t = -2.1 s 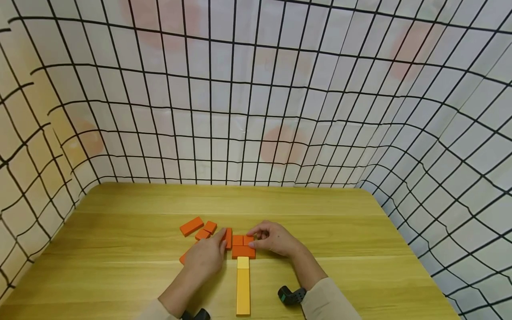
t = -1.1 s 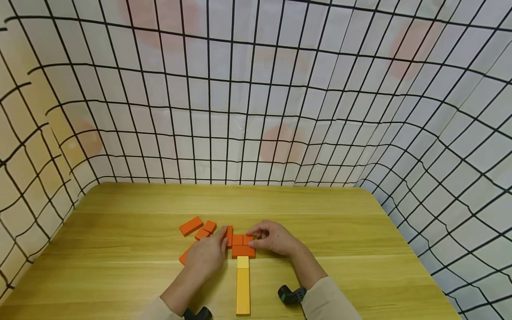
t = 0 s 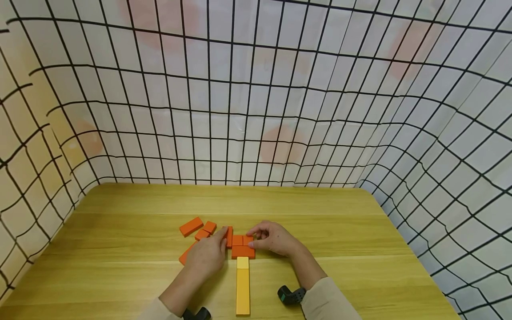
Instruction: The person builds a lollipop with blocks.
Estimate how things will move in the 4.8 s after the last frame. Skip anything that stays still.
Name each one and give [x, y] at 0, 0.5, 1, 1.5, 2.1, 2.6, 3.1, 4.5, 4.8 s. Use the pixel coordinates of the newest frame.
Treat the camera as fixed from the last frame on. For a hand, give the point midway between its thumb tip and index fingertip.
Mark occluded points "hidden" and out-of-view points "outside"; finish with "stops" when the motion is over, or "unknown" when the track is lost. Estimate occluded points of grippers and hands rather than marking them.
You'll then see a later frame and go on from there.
left hand: [232, 233] [232, 233] [229, 233] [214, 230] [217, 242] [236, 240] [236, 240] [202, 254] [197, 257]

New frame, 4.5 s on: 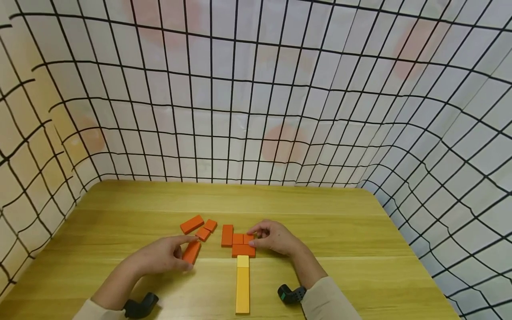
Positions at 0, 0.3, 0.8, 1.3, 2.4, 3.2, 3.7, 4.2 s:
orange rectangular block: [191, 252] [191, 253] [204, 248] [227, 222] [236, 217] stops
left hand: [202, 252] [198, 255] [210, 250] [232, 224] [237, 217] [232, 235] stops

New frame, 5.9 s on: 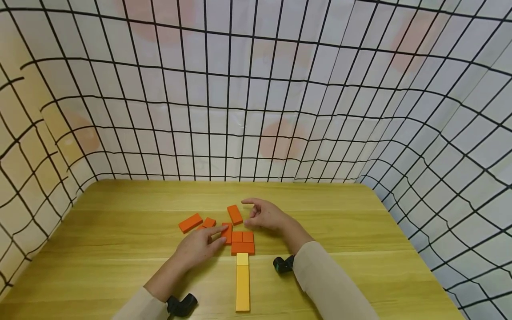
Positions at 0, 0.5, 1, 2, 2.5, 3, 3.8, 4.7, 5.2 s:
orange rectangular block: [235, 214] [235, 214] [236, 214] [240, 213] [250, 216] [259, 223] [258, 232] stops
right hand: [246, 212] [238, 213] [238, 214] [243, 212] [253, 215] [262, 222] [262, 232] stops

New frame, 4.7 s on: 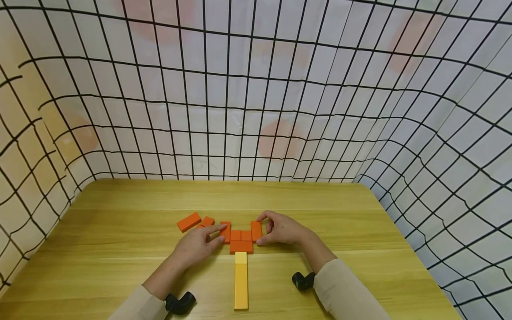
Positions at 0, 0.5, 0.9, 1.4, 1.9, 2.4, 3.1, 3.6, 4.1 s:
small orange square block: hidden hidden hidden [200, 228] [200, 228] [200, 230] [199, 233] [203, 230] [217, 227]
left hand: [230, 231] [230, 231] [230, 231] [216, 218] [206, 231] [202, 234] [201, 234] [205, 231] [219, 230]

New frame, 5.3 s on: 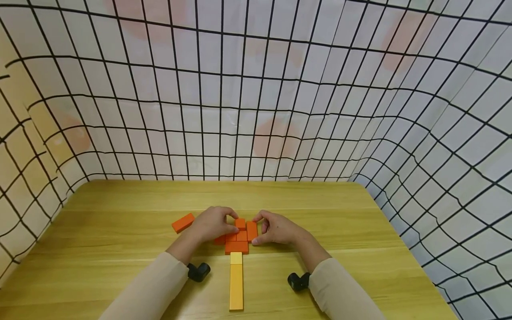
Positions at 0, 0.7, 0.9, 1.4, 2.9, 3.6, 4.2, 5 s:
small orange square block: [204, 223] [204, 223] [204, 223] [204, 223] [204, 223] [206, 226] [205, 223] [219, 220]
left hand: [242, 224] [243, 225] [244, 224] [244, 225] [208, 228] [208, 229] [207, 227] [221, 222]

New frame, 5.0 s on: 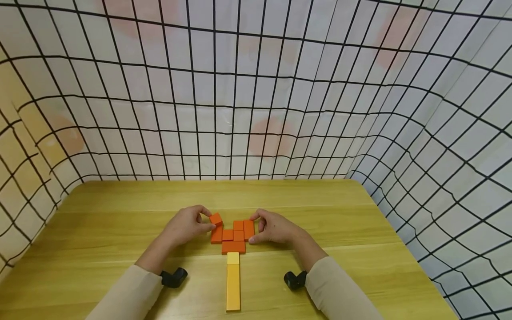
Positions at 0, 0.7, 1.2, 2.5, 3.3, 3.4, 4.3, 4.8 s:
small orange square block: [216, 220] [227, 222] stops
left hand: [218, 221] [229, 223] [231, 223] [219, 227] stops

